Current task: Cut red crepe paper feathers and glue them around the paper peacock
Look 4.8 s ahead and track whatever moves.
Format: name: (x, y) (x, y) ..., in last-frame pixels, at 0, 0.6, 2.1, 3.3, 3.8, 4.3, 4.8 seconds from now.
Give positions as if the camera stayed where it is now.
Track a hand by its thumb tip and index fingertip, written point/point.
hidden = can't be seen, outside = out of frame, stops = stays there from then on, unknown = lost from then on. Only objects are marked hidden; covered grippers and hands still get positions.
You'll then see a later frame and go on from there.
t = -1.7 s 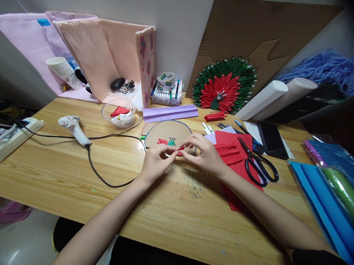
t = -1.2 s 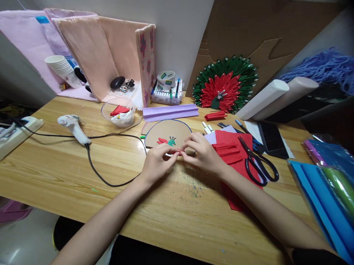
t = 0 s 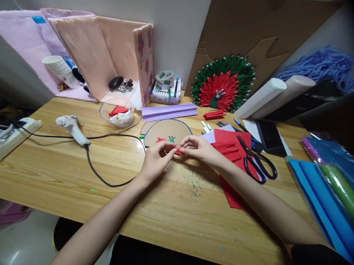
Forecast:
left hand: (177, 150)/(178, 147) (178, 151)/(175, 144) (149, 137)/(143, 132) (150, 140)/(146, 134) (149, 141)/(147, 135) (150, 141)/(147, 134) (155, 141)/(155, 135)
right hand: (179, 151)/(181, 147) (179, 150)/(182, 146) (183, 143)/(184, 142) (181, 147)/(181, 145) (180, 147)/(178, 144) (177, 145)/(176, 144) (181, 145)/(180, 144)

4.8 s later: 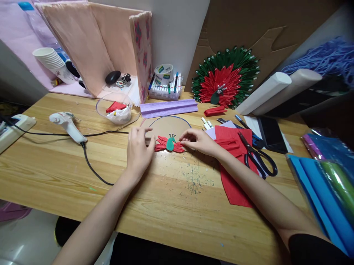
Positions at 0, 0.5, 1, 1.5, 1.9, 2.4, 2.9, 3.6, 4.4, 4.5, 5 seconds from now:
left hand: (154, 138)/(154, 132) (181, 151)/(178, 151) (179, 150)/(178, 151) (178, 151)/(178, 152) (177, 152)/(177, 153) stops

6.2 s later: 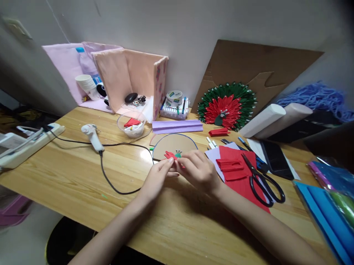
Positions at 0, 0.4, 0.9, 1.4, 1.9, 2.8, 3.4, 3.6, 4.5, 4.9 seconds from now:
folded red crepe paper feather: (175, 159) (114, 166) (68, 168) (77, 162) (80, 164) (78, 164) (60, 165) (77, 158) (193, 153) (202, 144)
white hot glue gun: (93, 137) (93, 137) (92, 136) (101, 156) (101, 159) (100, 159) (85, 140) (84, 142) (86, 139) (86, 139)
left hand: (175, 158)/(181, 166) (116, 166)/(125, 167) (69, 168)/(76, 170) (75, 165)/(82, 167) (77, 166)/(84, 169) (77, 166)/(83, 169) (57, 170)/(74, 168) (73, 165)/(89, 164) (191, 156)/(190, 162) (181, 146)/(184, 159)
right hand: (179, 162)/(179, 165) (125, 164)/(123, 164) (85, 141)/(94, 142) (96, 161)/(103, 170) (96, 164)/(105, 173) (95, 165)/(106, 175) (80, 146)/(86, 146) (87, 152)/(90, 149) (194, 160)/(192, 159) (201, 149)/(205, 150)

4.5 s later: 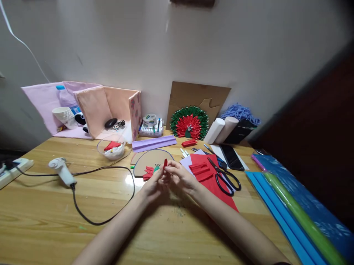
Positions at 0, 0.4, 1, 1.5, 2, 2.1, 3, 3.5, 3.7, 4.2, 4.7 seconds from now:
folded red crepe paper feather: (165, 163) (171, 155) (158, 163) (162, 161) (167, 167) (167, 167) (164, 170) stops
left hand: (163, 166)/(165, 172) (156, 160)/(161, 171) (161, 167)/(161, 167) (160, 169)/(157, 168) (168, 179)/(165, 179) (167, 176)/(165, 179) (159, 176)/(158, 179) (159, 178)/(159, 180) (159, 178)/(158, 180) (160, 178)/(160, 179) (161, 178)/(162, 176)
right hand: (165, 168)/(165, 168) (170, 159)/(174, 159) (161, 165)/(164, 164) (163, 161)/(164, 162) (167, 166)/(168, 166) (167, 167)/(168, 166) (166, 170)/(166, 168) (165, 170)/(163, 169) (165, 171)/(163, 170) (164, 171)/(162, 169) (165, 170)/(165, 168)

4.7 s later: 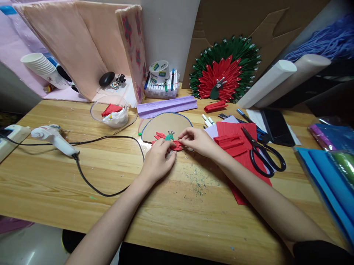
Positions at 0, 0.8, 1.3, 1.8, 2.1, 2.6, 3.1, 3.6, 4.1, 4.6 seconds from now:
left hand: (174, 152)/(177, 149) (169, 145)/(171, 145) (169, 145)/(171, 145) (170, 146)/(173, 144) (170, 146)/(173, 143) (172, 144)/(172, 143) (172, 144)/(172, 144) (172, 144)/(172, 144) (172, 143)/(172, 144) (172, 146)/(173, 145)
right hand: (180, 142)/(180, 140) (179, 142)/(179, 143) (177, 142)/(177, 143) (178, 141)/(178, 144) (179, 142)/(176, 143) (181, 144)/(178, 144) (183, 146)/(181, 147) stops

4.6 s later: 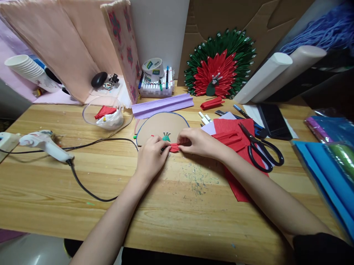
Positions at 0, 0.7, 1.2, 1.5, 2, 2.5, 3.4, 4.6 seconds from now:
cardboard base with paper peacock: (163, 130) (163, 130) (163, 130) (163, 130) (163, 130) (163, 130) (163, 132) (171, 130)
left hand: (169, 147)/(170, 146) (169, 147)/(170, 147) (170, 148)/(171, 146) (170, 148)/(172, 147) (174, 147)/(171, 148) (159, 141)/(158, 140) (144, 138)/(137, 131) (259, 151)/(248, 141)
right hand: (180, 147)/(180, 147) (180, 147)/(179, 147) (180, 147)/(179, 145) (180, 146)/(179, 146) (181, 140)/(181, 142) (179, 136)/(179, 139) (192, 127)/(185, 125) (262, 142)/(254, 140)

